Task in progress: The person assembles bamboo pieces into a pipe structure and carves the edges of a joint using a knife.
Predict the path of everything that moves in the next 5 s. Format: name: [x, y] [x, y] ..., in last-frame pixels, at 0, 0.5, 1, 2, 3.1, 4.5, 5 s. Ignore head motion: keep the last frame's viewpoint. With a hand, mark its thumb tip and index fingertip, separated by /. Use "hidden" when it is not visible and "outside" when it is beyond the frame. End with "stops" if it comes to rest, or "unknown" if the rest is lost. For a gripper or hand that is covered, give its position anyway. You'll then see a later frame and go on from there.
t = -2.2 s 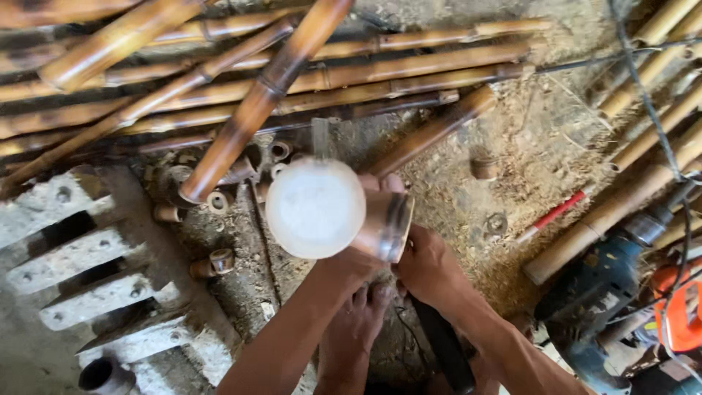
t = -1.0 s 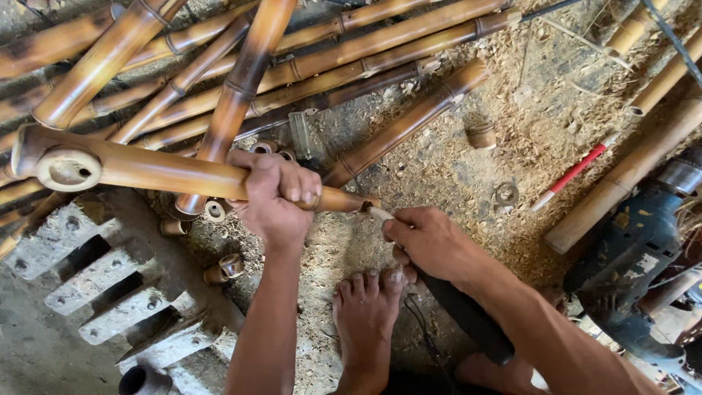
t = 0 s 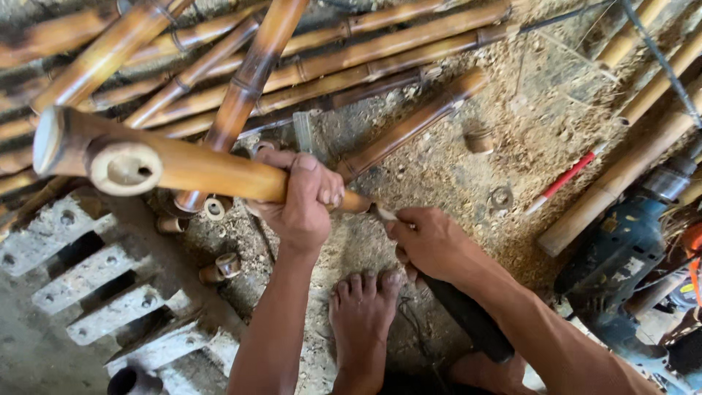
bamboo pipe with side socket and carved hole: [219, 176] [238, 188] [275, 175] [216, 163] [223, 187] [282, 142] [280, 139]
carving knife with long dark handle: [444, 287] [439, 279] [439, 291] [444, 291] [441, 293] [475, 218] [477, 219]
left hand: [310, 159]/[313, 180] [323, 167]/[324, 180] [349, 159]/[347, 178] [272, 160]/[284, 184] [317, 178]/[322, 192] [339, 140]/[331, 159] [329, 132]/[321, 150]
right hand: [397, 227]/[392, 242] [388, 226]/[392, 238] [388, 222]/[392, 238] [394, 228]/[394, 248] [392, 228]/[391, 244] [395, 216]/[403, 215] [399, 221]/[401, 215]

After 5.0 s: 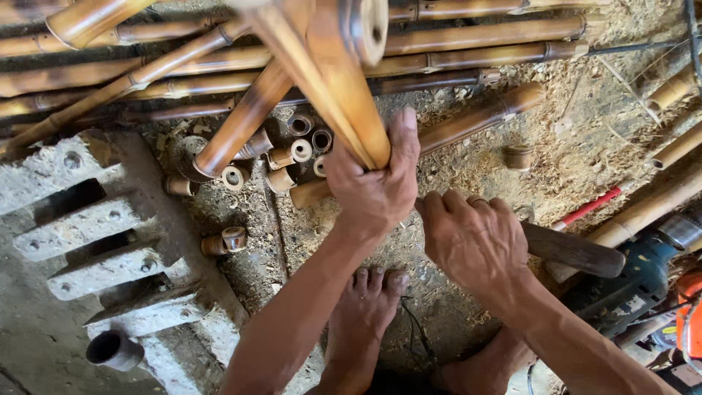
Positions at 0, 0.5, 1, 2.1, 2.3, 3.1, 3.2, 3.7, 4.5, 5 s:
bamboo pipe with side socket and carved hole: [351, 115] [335, 124] [340, 120] [365, 140] [322, 155] [338, 233] [354, 242] [347, 213] [306, 120] [341, 107]
carving knife with long dark handle: [521, 236] [519, 252] [501, 258] [523, 214] [499, 240] [456, 318] [464, 315] [464, 311] [546, 243] [533, 235]
left hand: [408, 118]/[393, 136] [392, 122]/[387, 135] [396, 119]/[393, 132] [398, 143]/[388, 147] [389, 145]/[381, 150] [370, 208]/[381, 204] [383, 207]/[385, 208] [421, 173]/[415, 208] [365, 109]/[376, 157] [405, 116]/[415, 142]
right hand: [436, 224]/[438, 217] [435, 234]/[439, 228] [428, 220]/[434, 243] [445, 222]/[453, 227] [423, 221]/[438, 243] [422, 241]/[410, 242] [424, 238]/[407, 244] [425, 230]/[420, 248] [465, 227]/[455, 223] [458, 236]/[455, 227]

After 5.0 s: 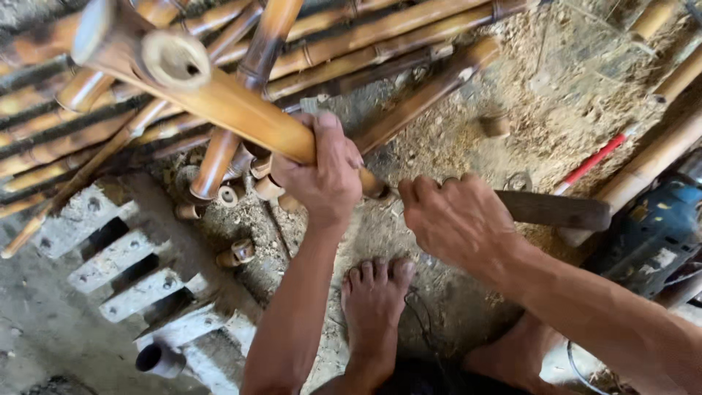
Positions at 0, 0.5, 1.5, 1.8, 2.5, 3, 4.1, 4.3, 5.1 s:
bamboo pipe with side socket and carved hole: [263, 123] [268, 126] [316, 154] [313, 154] [221, 201] [256, 229] [313, 272] [311, 267] [311, 258]
carving knife with long dark handle: [499, 205] [492, 213] [499, 187] [495, 201] [476, 223] [463, 216] stops
left hand: [326, 118]/[342, 139] [328, 119]/[344, 134] [333, 139]/[335, 152] [313, 144]/[319, 158] [251, 175]/[268, 187] [294, 223]/[273, 175] [394, 206]/[371, 158] [383, 206]/[378, 164] [380, 200]/[368, 160]
right hand: [429, 218]/[427, 210] [416, 210]/[411, 200] [411, 203]/[420, 206] [396, 205]/[407, 213] [408, 203]/[410, 179] [423, 182]/[425, 141] [390, 144]/[394, 165] [388, 160]/[379, 151] [423, 163]/[413, 122]

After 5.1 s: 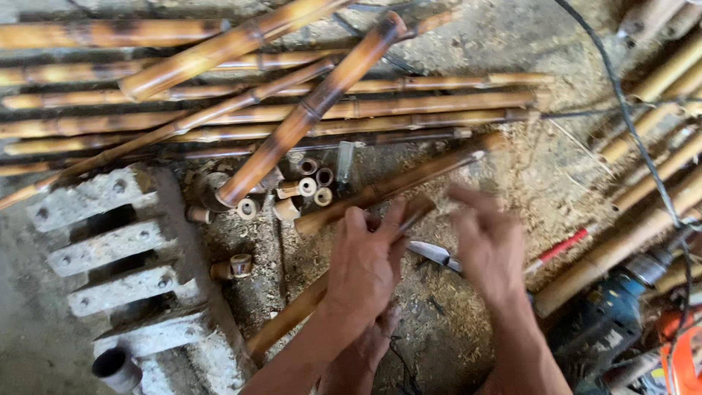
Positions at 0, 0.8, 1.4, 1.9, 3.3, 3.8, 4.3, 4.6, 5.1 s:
bamboo pipe with side socket and carved hole: [335, 280] [354, 302] [342, 324] [339, 328] [313, 323] [312, 328] [310, 335] [321, 331] [318, 310]
short bamboo socket piece: hidden [408, 196] [397, 192] [393, 195] [394, 223] [374, 235] [405, 222] [415, 211] [463, 212]
left hand: [408, 239]/[403, 204] [372, 210]/[394, 221] [371, 221]/[395, 209] [375, 217]/[385, 233] [374, 246]/[364, 236] [355, 260]/[357, 240] [352, 251]/[376, 231] [371, 237]/[376, 235] [374, 242]/[375, 231]
right hand: [457, 214]/[449, 181] [402, 220]/[404, 181] [391, 205]/[384, 188] [385, 208]/[374, 192] [392, 236]/[393, 215] [370, 251]/[380, 219] [396, 231]/[404, 207] [400, 228]/[413, 202] [444, 230]/[464, 211]

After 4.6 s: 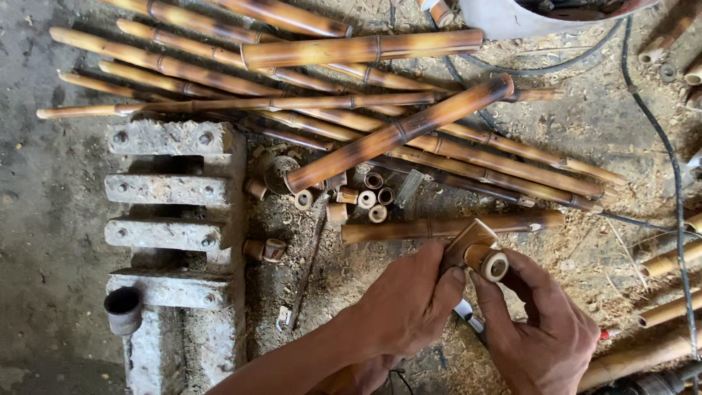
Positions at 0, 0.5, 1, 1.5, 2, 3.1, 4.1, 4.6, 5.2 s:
bamboo pipe with side socket and carved hole: [378, 346] [367, 323] [360, 313] [359, 307] [361, 302] [367, 292] stops
carving knife with long dark handle: [477, 326] [477, 326] [493, 349] [511, 326] [557, 261] [518, 288] [489, 310] [468, 294] [462, 296]
short bamboo socket piece: [487, 261] [516, 276] [539, 289] stops
left hand: [462, 273]/[454, 272] [447, 277]/[441, 265] [436, 269]/[422, 266] [430, 254]/[407, 255] [433, 252]/[406, 245] [429, 254]/[409, 252] [428, 259]/[406, 254] [429, 258]/[406, 253] [422, 260]/[403, 249]
right hand: [479, 273]/[505, 253] [502, 287]/[525, 276] [476, 347]/[486, 336] [479, 289]/[463, 254] [492, 263]/[453, 232] [474, 273]/[450, 238] [450, 266]/[443, 265] [435, 266]/[444, 278] [440, 264]/[439, 278]

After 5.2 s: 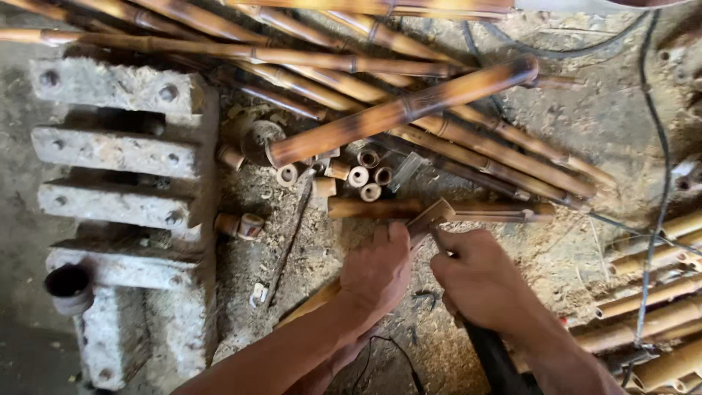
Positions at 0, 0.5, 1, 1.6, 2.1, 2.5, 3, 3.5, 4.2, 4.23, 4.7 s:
carving knife with long dark handle: [474, 318] [497, 321] [483, 320] [502, 322] [499, 326] [479, 327] [495, 326] [482, 330] [479, 327] [483, 330] [528, 316]
left hand: [411, 247]/[393, 236] [412, 244]/[396, 244] [408, 247]/[396, 241] [426, 248]/[401, 243] [431, 246]/[401, 241] [423, 250]/[402, 247] [426, 249]/[401, 244] [431, 250]/[401, 234] [426, 257]/[400, 235] [425, 255]/[399, 234] [427, 251]/[405, 246]
right hand: [439, 265]/[437, 281] [448, 268]/[455, 264] [435, 261]/[448, 278] [451, 261]/[437, 236] [450, 264]/[444, 273] [443, 262]/[433, 278] [448, 263]/[434, 251] [443, 262]/[440, 290] [441, 265]/[441, 282] [441, 267]/[444, 286] [467, 254]/[461, 252]

